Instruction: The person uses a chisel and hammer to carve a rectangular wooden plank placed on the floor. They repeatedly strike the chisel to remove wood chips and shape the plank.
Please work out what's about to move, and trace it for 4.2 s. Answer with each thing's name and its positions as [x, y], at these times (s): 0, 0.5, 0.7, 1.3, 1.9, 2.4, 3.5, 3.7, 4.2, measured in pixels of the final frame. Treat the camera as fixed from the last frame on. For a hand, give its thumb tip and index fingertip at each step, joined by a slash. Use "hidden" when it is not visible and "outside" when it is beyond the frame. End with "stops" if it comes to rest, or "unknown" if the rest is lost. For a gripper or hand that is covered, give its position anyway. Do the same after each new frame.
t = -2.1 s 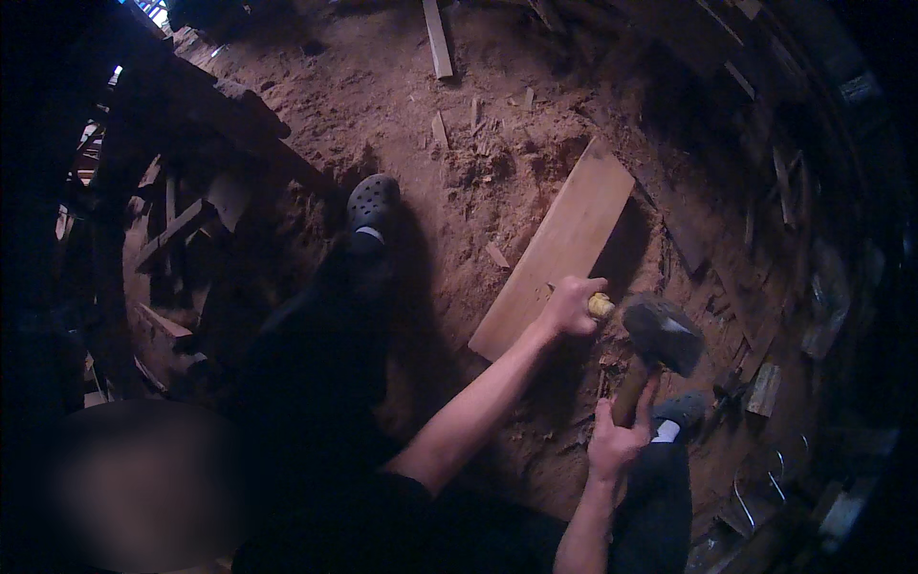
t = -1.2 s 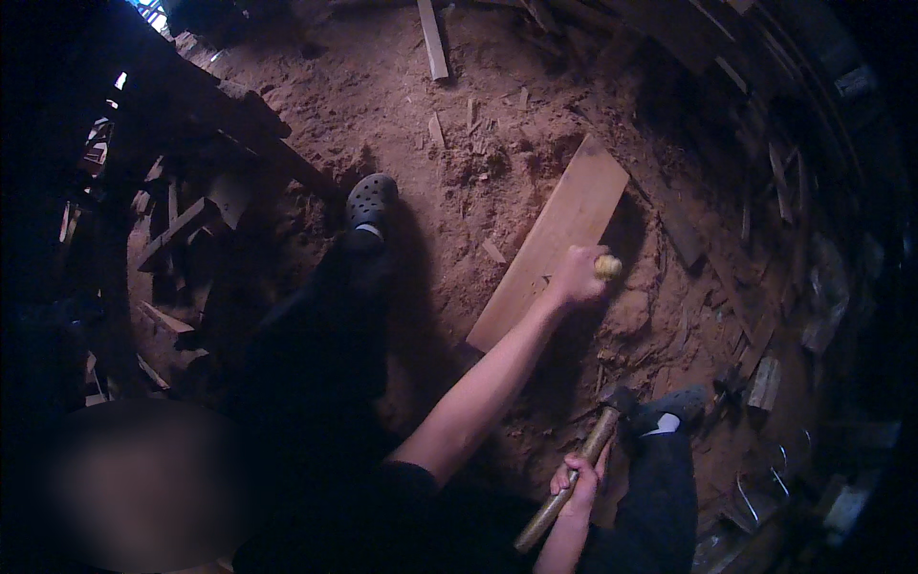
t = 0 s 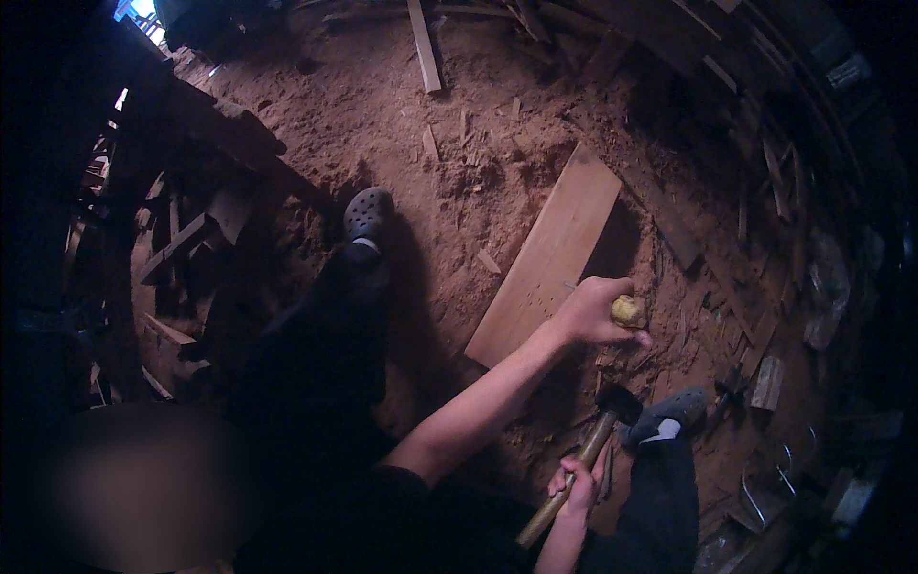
yellow-handled chisel: [620, 307] [590, 302] [593, 298] [601, 308] [590, 305] [594, 304] [592, 310] [590, 309] [604, 268]
wooden-handled sledge hammer: [595, 441] [594, 437] [599, 436] [622, 383] [634, 382] [611, 372] [607, 380] [608, 405] [582, 452]
left hand: [637, 328]/[623, 303] [616, 313]/[596, 301] [616, 306]/[596, 296] [612, 319]/[600, 302] [600, 323]/[591, 301] [604, 321]/[596, 299] [601, 327]/[592, 304] [597, 325]/[590, 303] [609, 289]/[602, 270]
right hand: [569, 463]/[605, 436] [567, 463]/[604, 435] [571, 460]/[613, 431] [593, 413]/[636, 378] [601, 405]/[648, 375] [594, 409]/[639, 374] [593, 407]/[632, 367] [577, 437]/[622, 397] [567, 467]/[565, 465]

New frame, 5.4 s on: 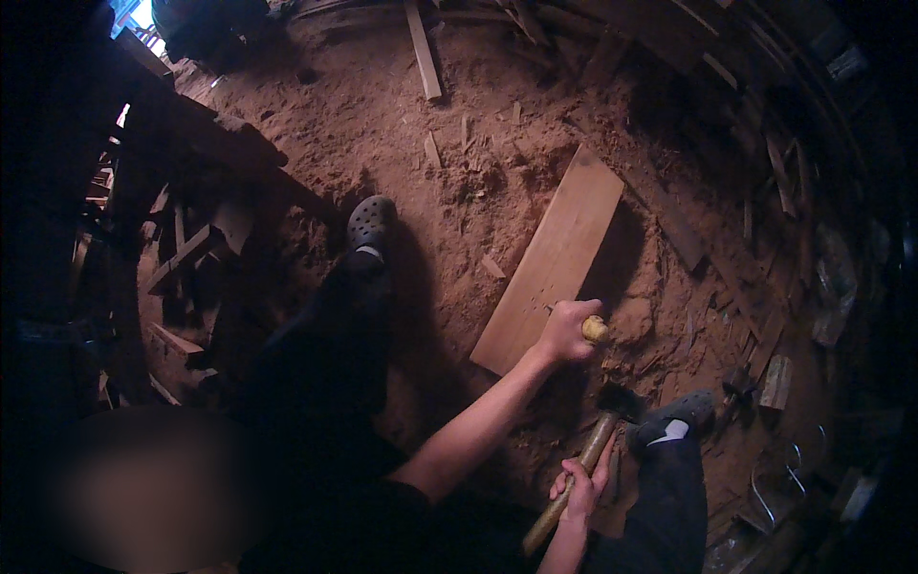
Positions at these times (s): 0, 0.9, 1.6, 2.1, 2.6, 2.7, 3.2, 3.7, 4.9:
wooden-handled sledge hammer: [595, 445] [613, 413] [603, 402] [618, 406] [630, 414] [598, 402] [625, 419] [599, 409] [611, 412]
right hand: [569, 464]/[613, 437] [584, 437]/[632, 405] [576, 431]/[619, 394] [593, 434]/[639, 402] [586, 435]/[629, 405] [590, 434]/[630, 403] [585, 441]/[630, 413] [590, 433]/[633, 403] [581, 437]/[621, 408]

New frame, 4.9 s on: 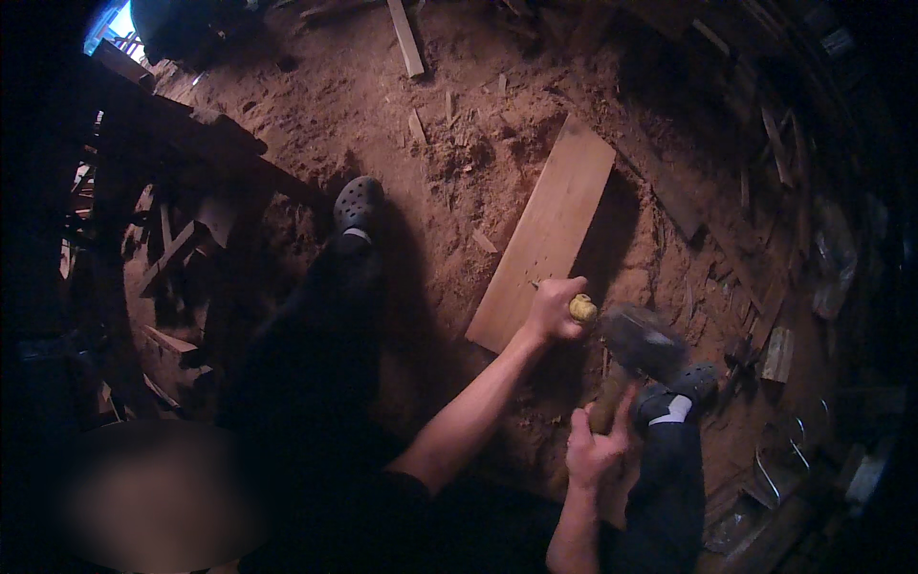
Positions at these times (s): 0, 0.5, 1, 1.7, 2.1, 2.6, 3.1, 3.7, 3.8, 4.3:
yellow-handled chisel: [577, 304] [575, 303] [577, 304] [623, 359] [614, 317] [577, 310] stops
wooden-handled sledge hammer: [612, 387] [611, 386] [603, 398] [586, 445] [589, 433] [586, 426] [589, 426] [594, 426] [605, 427] [604, 388]
left hand: [587, 324]/[572, 301] [588, 320]/[571, 300] [586, 317]/[572, 298] [623, 373]/[621, 344] [620, 333]/[610, 310] [588, 326]/[575, 302] [589, 330]/[574, 306] [587, 323]/[570, 305] [585, 319]/[567, 304] [594, 334]/[569, 305]
right hand: [582, 415]/[622, 383] [586, 412]/[629, 376] [573, 428]/[616, 386] [568, 452]/[605, 418] [571, 444]/[607, 412] [563, 447]/[605, 410] [567, 447]/[608, 412] [569, 449]/[611, 414] [575, 447]/[620, 413] [584, 417]/[621, 379]

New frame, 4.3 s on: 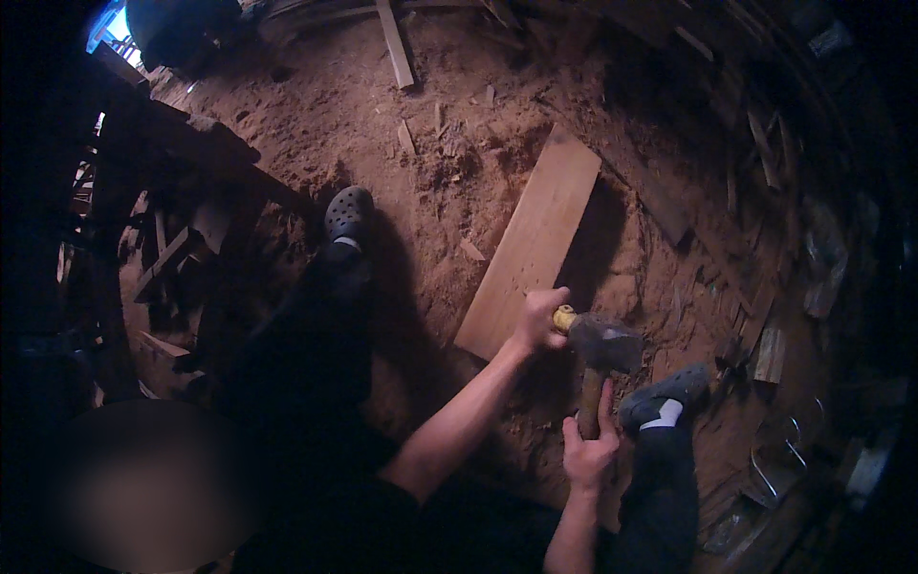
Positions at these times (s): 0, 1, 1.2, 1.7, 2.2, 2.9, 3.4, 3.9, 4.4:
wooden-handled sledge hammer: [591, 392] [601, 403] [585, 386] [598, 401] [586, 384] [589, 390] [607, 405] [584, 389] [582, 394]

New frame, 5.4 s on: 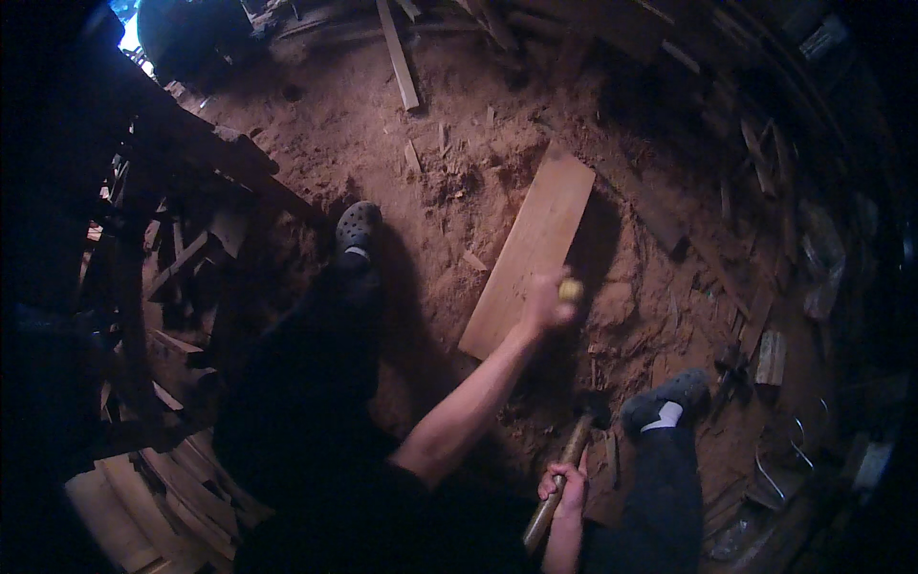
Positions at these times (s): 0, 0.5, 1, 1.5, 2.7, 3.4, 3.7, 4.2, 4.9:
yellow-handled chisel: [567, 290] [603, 358] [579, 338] [551, 315] [566, 325] [563, 326] [576, 335] [571, 328] [565, 327]
wooden-handled sledge hammer: [572, 448] [568, 445] [620, 454] [604, 444] [625, 417] stops
left hand: [576, 310]/[574, 284] [612, 383]/[607, 348] [587, 353]/[575, 326] [569, 322]/[555, 313] [575, 333]/[563, 319] [579, 337]/[561, 320] [593, 353]/[579, 321] [590, 348]/[567, 321] [576, 337]/[560, 322]
right hand: [560, 469]/[586, 441] [557, 467]/[565, 459] [589, 464]/[599, 453] [565, 456]/[582, 451] [584, 428]/[600, 427] stops

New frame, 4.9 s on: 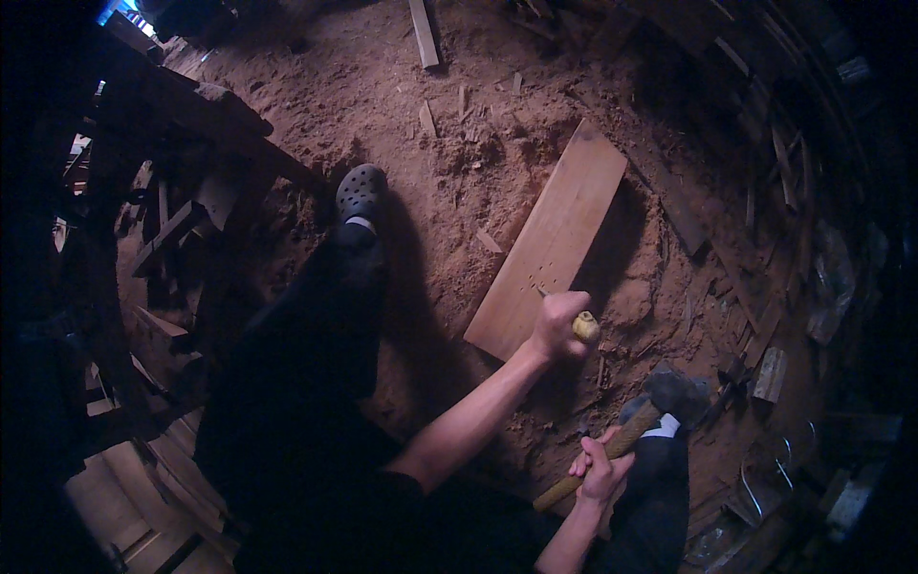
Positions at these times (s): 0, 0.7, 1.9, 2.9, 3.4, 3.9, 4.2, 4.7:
wooden-handled sledge hammer: [635, 426] [611, 401] [618, 411] [596, 395] [601, 402] [585, 392] [587, 389] [609, 405]
right hand: [589, 438]/[605, 439] [581, 412]/[596, 411] [575, 415]/[590, 416] [564, 409]/[577, 410] [564, 411]/[577, 407] [571, 408]/[576, 412] [571, 407]/[580, 409] [567, 410]/[584, 413]

